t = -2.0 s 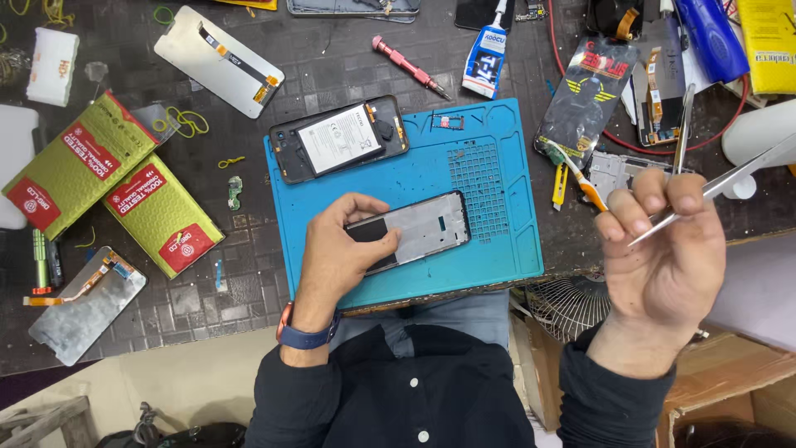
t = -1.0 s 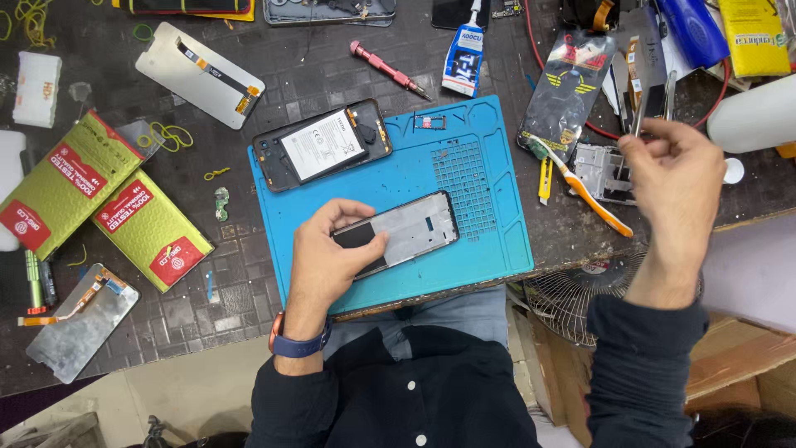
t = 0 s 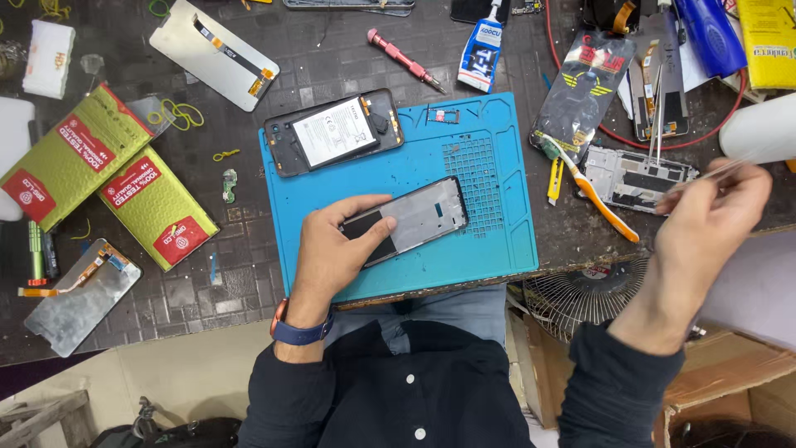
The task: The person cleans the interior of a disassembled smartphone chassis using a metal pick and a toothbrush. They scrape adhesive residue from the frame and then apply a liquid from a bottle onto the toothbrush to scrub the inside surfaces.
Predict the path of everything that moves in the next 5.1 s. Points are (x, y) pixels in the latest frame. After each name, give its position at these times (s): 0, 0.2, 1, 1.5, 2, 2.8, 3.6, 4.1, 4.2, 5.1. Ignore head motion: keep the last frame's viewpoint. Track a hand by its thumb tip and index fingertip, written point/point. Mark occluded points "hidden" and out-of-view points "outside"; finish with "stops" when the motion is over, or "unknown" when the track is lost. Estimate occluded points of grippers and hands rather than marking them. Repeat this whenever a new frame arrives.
black and silver phone chassis: (402, 221) (406, 221) (399, 189) (395, 199) stops
metal tweezers: (709, 177) (665, 215) (494, 242) (448, 260) (449, 261) (455, 272) (459, 242) (451, 241) (446, 241) (437, 236)
left hand: (393, 222)/(387, 201) (394, 221)/(388, 202) (385, 207)/(381, 211) (385, 231)/(360, 226) (386, 230)/(359, 226) (387, 226)/(357, 222) (388, 227)/(362, 229) (388, 228)/(363, 227) stops
right hand: (702, 181)/(715, 168) (626, 209)/(645, 203) (470, 246)/(479, 235) (426, 268)/(436, 256) (426, 268)/(436, 258) (426, 269)/(440, 257) (434, 250)/(438, 241) (426, 245)/(431, 236) (425, 248)/(428, 240) (418, 251)/(419, 238)

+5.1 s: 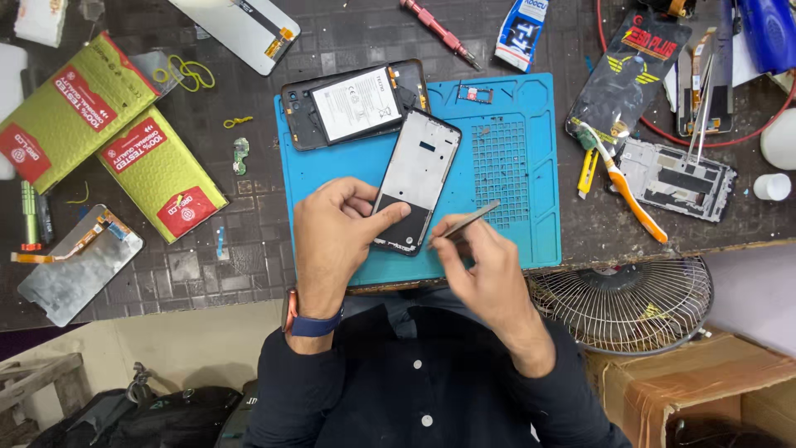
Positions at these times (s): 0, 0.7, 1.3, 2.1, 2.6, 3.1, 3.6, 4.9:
black and silver phone chassis: (414, 182) (412, 180) (412, 181) (412, 182) (411, 180) (398, 206) (385, 226) (402, 245)
metal tweezers: (464, 224) (470, 212) (482, 188) (517, 159) (553, 152) (539, 203) stops
white plastic cleaner bottle: (781, 138) (781, 138) (781, 138) (781, 138) (781, 138) (781, 138) (781, 138) (457, 288)
orange and white toothbrush: (618, 182) (618, 182) (618, 182) (618, 182) (618, 182) (618, 182) (618, 182) (627, 197)
left hand: (405, 208)/(378, 201) (403, 207)/(376, 196) (402, 209)/(375, 198) (397, 206)/(375, 185) (383, 192)/(372, 177) (370, 197)/(356, 169) (372, 205)/(336, 179) (459, 362)/(475, 290)
right hand: (439, 238)/(441, 224) (450, 214)/(455, 207) (453, 190)/(460, 182) (475, 138)/(478, 128) (499, 142)/(506, 131) (510, 183)/(540, 157) outside (612, 230)/(653, 212)

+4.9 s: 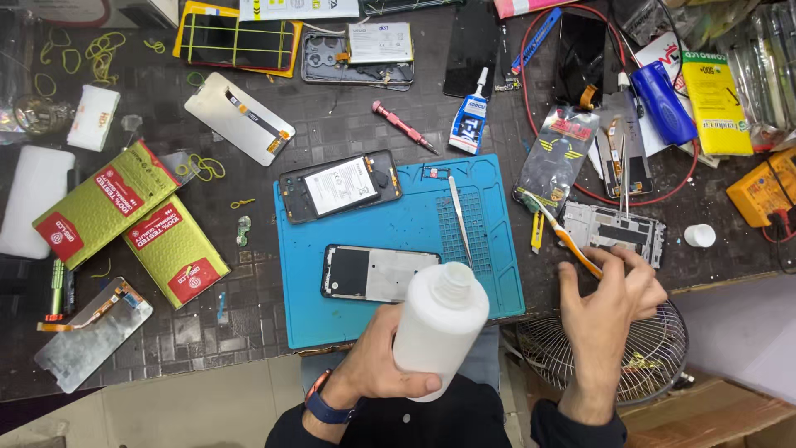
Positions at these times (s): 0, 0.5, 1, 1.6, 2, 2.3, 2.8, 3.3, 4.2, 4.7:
white plastic cleaner bottle: (438, 330) (438, 346) (492, 386) (579, 268) (572, 194) (557, 171) (576, 130) (576, 133) (582, 126) (591, 123)
orange and white toothbrush: (568, 239) (475, 311) (441, 300) (393, 283) (420, 320) (430, 326) (432, 312) stops
left hand: (439, 383)/(452, 325) (423, 408)/(467, 283) (471, 421)/(490, 331) (395, 324)/(426, 287) (429, 321)/(422, 294) (442, 321)/(433, 291) (443, 310)/(432, 280) (445, 308)/(435, 279) stops
right hand: (562, 266)/(590, 248) (485, 326)/(480, 317) (519, 343)/(463, 330) (614, 302)/(571, 239) (571, 247)/(550, 182) (547, 208)/(548, 143) (548, 195)/(550, 113) (538, 195)/(545, 120) (555, 188)/(566, 108) (565, 191)/(585, 107)

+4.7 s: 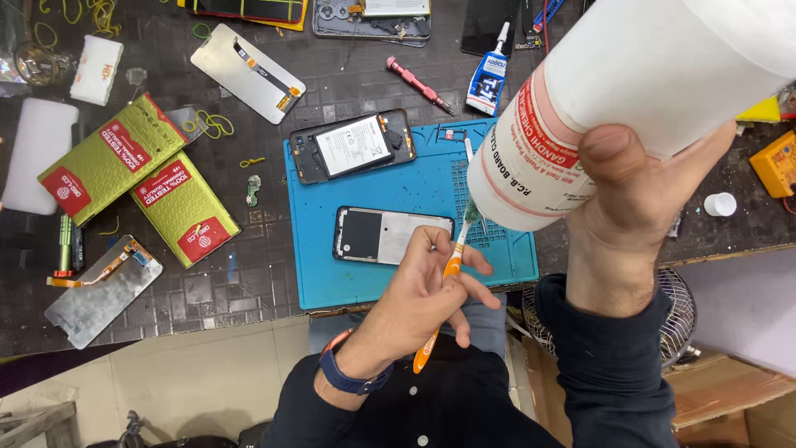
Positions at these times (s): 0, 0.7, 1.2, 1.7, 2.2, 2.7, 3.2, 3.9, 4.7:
white plastic cleaner bottle: (622, 90) (629, 93) (634, 91) (628, 92) (629, 92) (662, 106) (779, 147) (769, 141) (703, 136)
orange and white toothbrush: (448, 281) (452, 283) (454, 282) (453, 283) (454, 282) (455, 281) (452, 280) (453, 277) (510, 279)
left hand: (463, 283)/(453, 251) (472, 282)/(457, 254) (473, 286)/(459, 254) (472, 284)/(457, 257) (474, 284)/(457, 257) (474, 287)/(459, 257) (471, 278)/(458, 258) (466, 274)/(456, 257) (422, 276)/(424, 198)
right hand: (606, 148)/(629, 59) (613, 154)/(637, 63) (633, 148)/(639, 67) (624, 147)/(635, 68) (634, 143)/(642, 71) (749, 114)/(666, 87) outside/(770, 109) outside/(770, 124) (523, 289)/(477, 294)

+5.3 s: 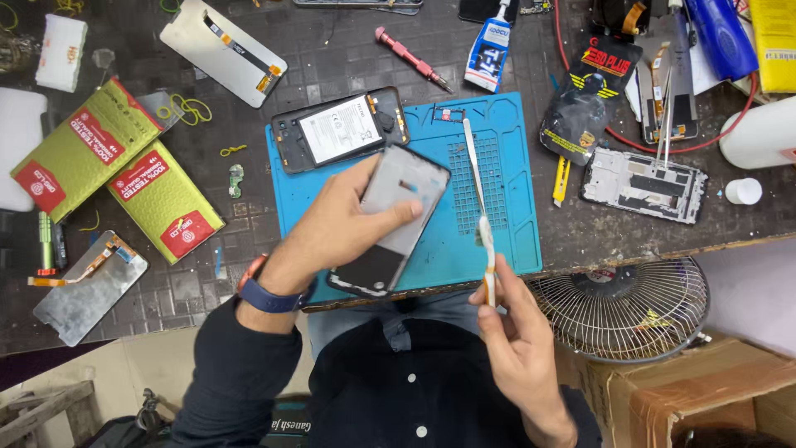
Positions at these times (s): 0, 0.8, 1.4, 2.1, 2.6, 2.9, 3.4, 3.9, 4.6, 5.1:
black and silver phone chassis: (388, 221) (414, 252) (410, 253) (367, 230) (381, 226) (370, 227) (367, 229) (384, 235) (374, 229) (350, 232)
orange and white toothbrush: (490, 284) (474, 250) (471, 245) (497, 317) (484, 324) (466, 337) (481, 344) (455, 331) (457, 334) (511, 335)
left hand: (415, 210)/(416, 178) (420, 224)/(441, 200) (417, 225)/(438, 203) (363, 198)/(380, 168) (335, 217)/(397, 165) (260, 224)/(378, 175) (261, 237)/(372, 186) (286, 242)/(391, 187) (264, 242)/(380, 183) (225, 232)/(343, 172)
right hand: (483, 311)/(499, 258) (473, 285)/(462, 228) (476, 285)/(460, 222) (504, 340)/(481, 293) (484, 338)/(465, 291) (455, 347)/(433, 301) (469, 359)/(445, 306) (450, 352)/(424, 296) (449, 351)/(427, 299) (496, 332)/(497, 301)

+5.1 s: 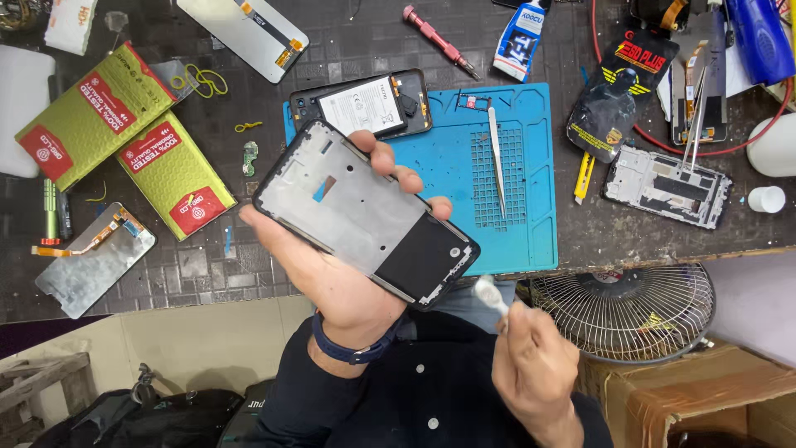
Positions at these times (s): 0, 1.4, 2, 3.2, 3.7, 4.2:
black and silver phone chassis: (366, 215) (452, 275) (336, 256) (324, 254) (337, 258) (328, 253)
orange and white toothbrush: (522, 330) (576, 216) (480, 321) (487, 313) (471, 286) (472, 311)
left hand: (235, 209)/(364, 151) (462, 253)/(476, 187) (380, 266)/(364, 209) (366, 248)/(357, 206) (367, 261)/(370, 217) (355, 258)/(366, 210)
right hand: (505, 325)/(512, 295) (553, 230)/(531, 226) (471, 321)/(489, 278) (484, 330)/(477, 278) (467, 309)/(468, 253) (469, 327)/(461, 275)

